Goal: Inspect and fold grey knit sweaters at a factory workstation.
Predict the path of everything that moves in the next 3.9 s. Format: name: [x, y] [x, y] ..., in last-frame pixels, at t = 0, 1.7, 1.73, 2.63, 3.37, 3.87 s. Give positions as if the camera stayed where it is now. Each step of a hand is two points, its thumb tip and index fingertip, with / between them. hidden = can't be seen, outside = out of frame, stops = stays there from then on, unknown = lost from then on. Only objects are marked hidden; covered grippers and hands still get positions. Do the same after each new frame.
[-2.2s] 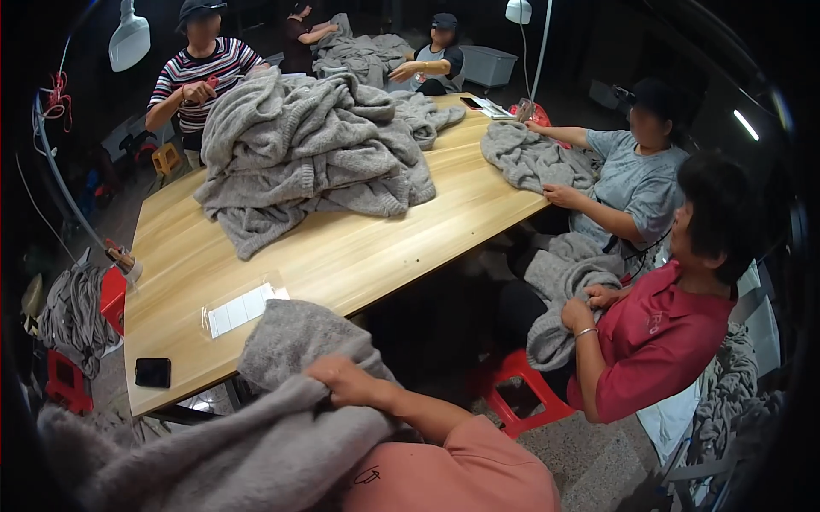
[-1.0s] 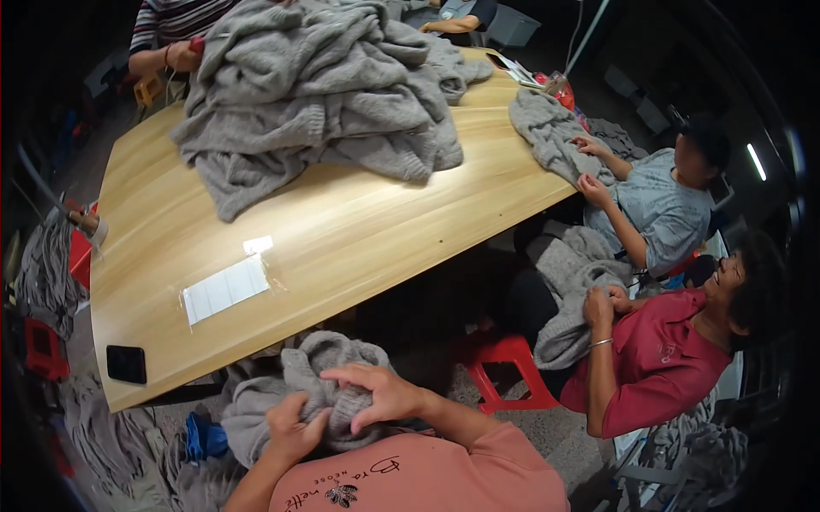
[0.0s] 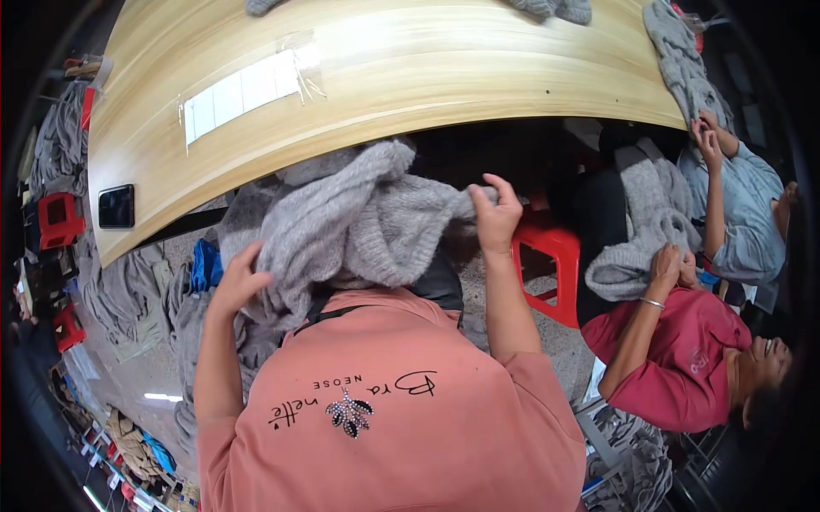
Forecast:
grey knit sweater: [346, 224] [368, 211] [368, 210] [372, 206] [369, 214] [360, 209]
left hand: [282, 281]/[275, 247] [311, 276]/[302, 267] [308, 270]/[299, 263] [304, 254]/[303, 241] [313, 246]/[310, 241] [348, 250]/[344, 241]
right hand: [468, 192]/[481, 175] [335, 251]/[324, 240] [334, 251]/[324, 240] [333, 239]/[321, 216] [357, 237]/[340, 221] [352, 247]/[357, 250]

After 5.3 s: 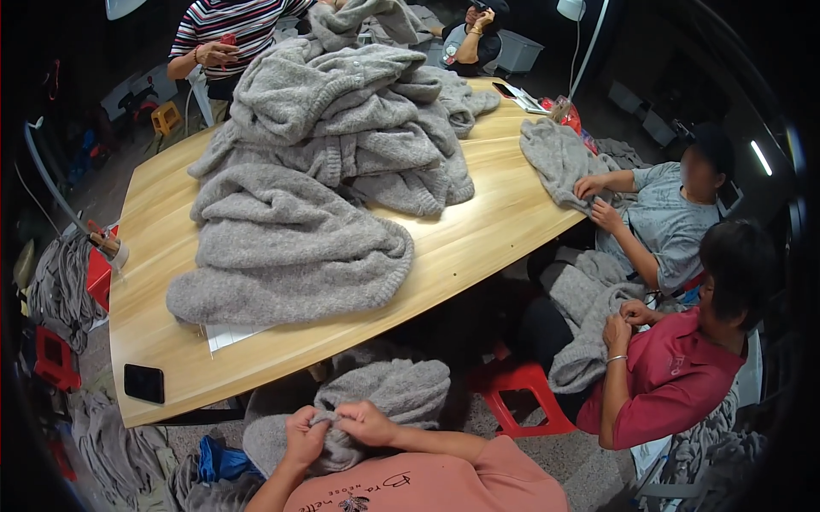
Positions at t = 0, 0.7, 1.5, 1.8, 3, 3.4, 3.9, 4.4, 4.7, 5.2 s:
grey knit sweater: [348, 403] [326, 407] [337, 403] [336, 404] [337, 398] stops
left hand: [331, 421]/[330, 422] [338, 410]/[337, 406] [340, 422]/[339, 420] [341, 422]/[340, 420] [339, 406]/[338, 407] [341, 408]/[343, 414] [336, 417]/[339, 413] [330, 417]/[336, 412] [326, 416]/[331, 410] [327, 414]/[328, 408]
right hand: [336, 418]/[338, 422] [344, 402]/[342, 402] [343, 412]/[349, 413] [344, 416]/[349, 416] [355, 438]/[347, 436] [351, 420]/[347, 417] [348, 417]/[343, 413] [348, 416]/[349, 413] [343, 414]/[348, 413] [346, 405]/[345, 403]

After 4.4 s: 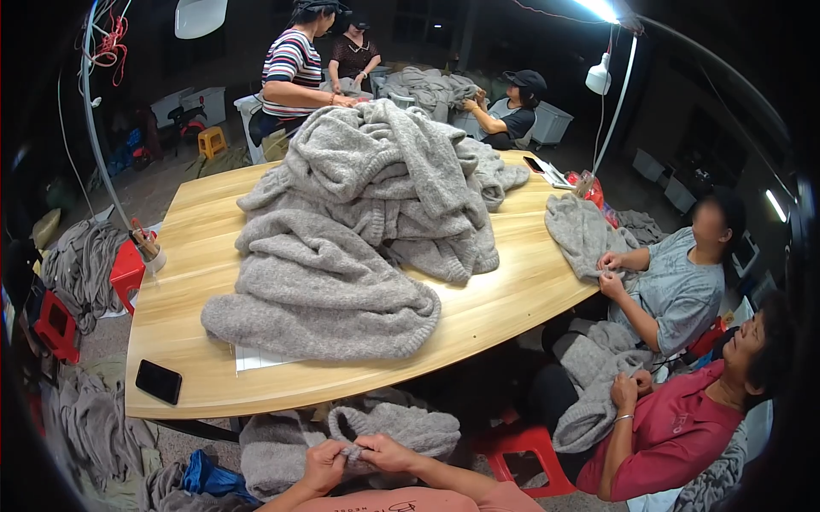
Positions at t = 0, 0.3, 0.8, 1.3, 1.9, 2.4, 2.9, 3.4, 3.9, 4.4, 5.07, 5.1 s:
grey knit sweater: [348, 438] [349, 438] [348, 435] [352, 435] [352, 432] [353, 439] [385, 430] [401, 432] [363, 428] [409, 434] [397, 433] [396, 436]
left hand: [343, 452]/[349, 449] [339, 451]/[345, 447] [340, 450]/[341, 445] [356, 455]/[354, 450] [359, 459]/[358, 459] [335, 435]/[334, 434] [311, 433]/[322, 423] [315, 441]/[315, 412] [315, 415]/[323, 405] [347, 437]/[350, 433] [344, 454]/[350, 449] [346, 455]/[351, 450]
right hand: [359, 455]/[361, 453] [355, 452]/[360, 451] [360, 445]/[359, 442] [377, 441]/[372, 440] [354, 454]/[358, 453] [380, 451]/[388, 444] [367, 457]/[366, 444] [387, 453]/[388, 449] [444, 427]/[442, 418] [353, 467]/[354, 465] [358, 460]/[360, 459] [359, 461]/[361, 459]

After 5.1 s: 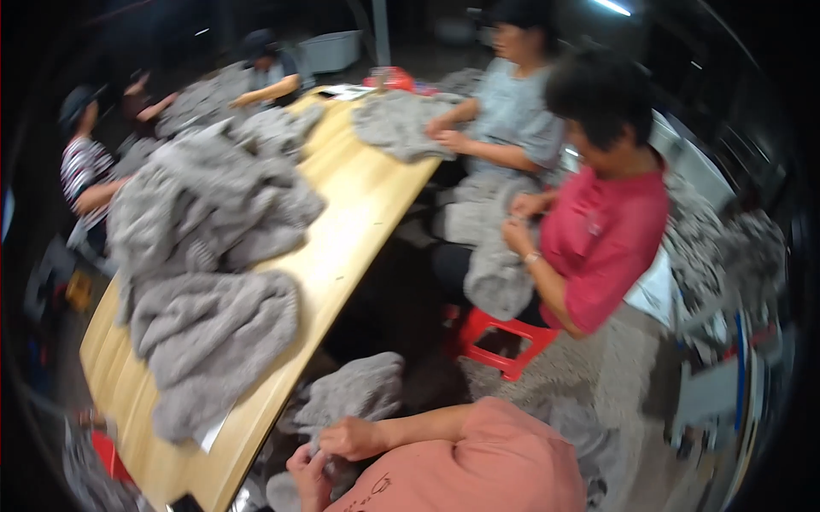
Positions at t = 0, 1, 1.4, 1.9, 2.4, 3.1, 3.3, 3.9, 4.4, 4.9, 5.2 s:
grey knit sweater: [343, 410] [315, 433] stops
right hand: [333, 451]/[332, 449] [329, 447]/[326, 444] [330, 447]/[332, 442] [330, 448]/[338, 443] [327, 444]/[327, 445] [332, 449]/[339, 444] [329, 450]/[339, 446] [325, 441]/[323, 440] [329, 432]/[324, 430] [328, 448]/[327, 443] [328, 446]/[331, 444]

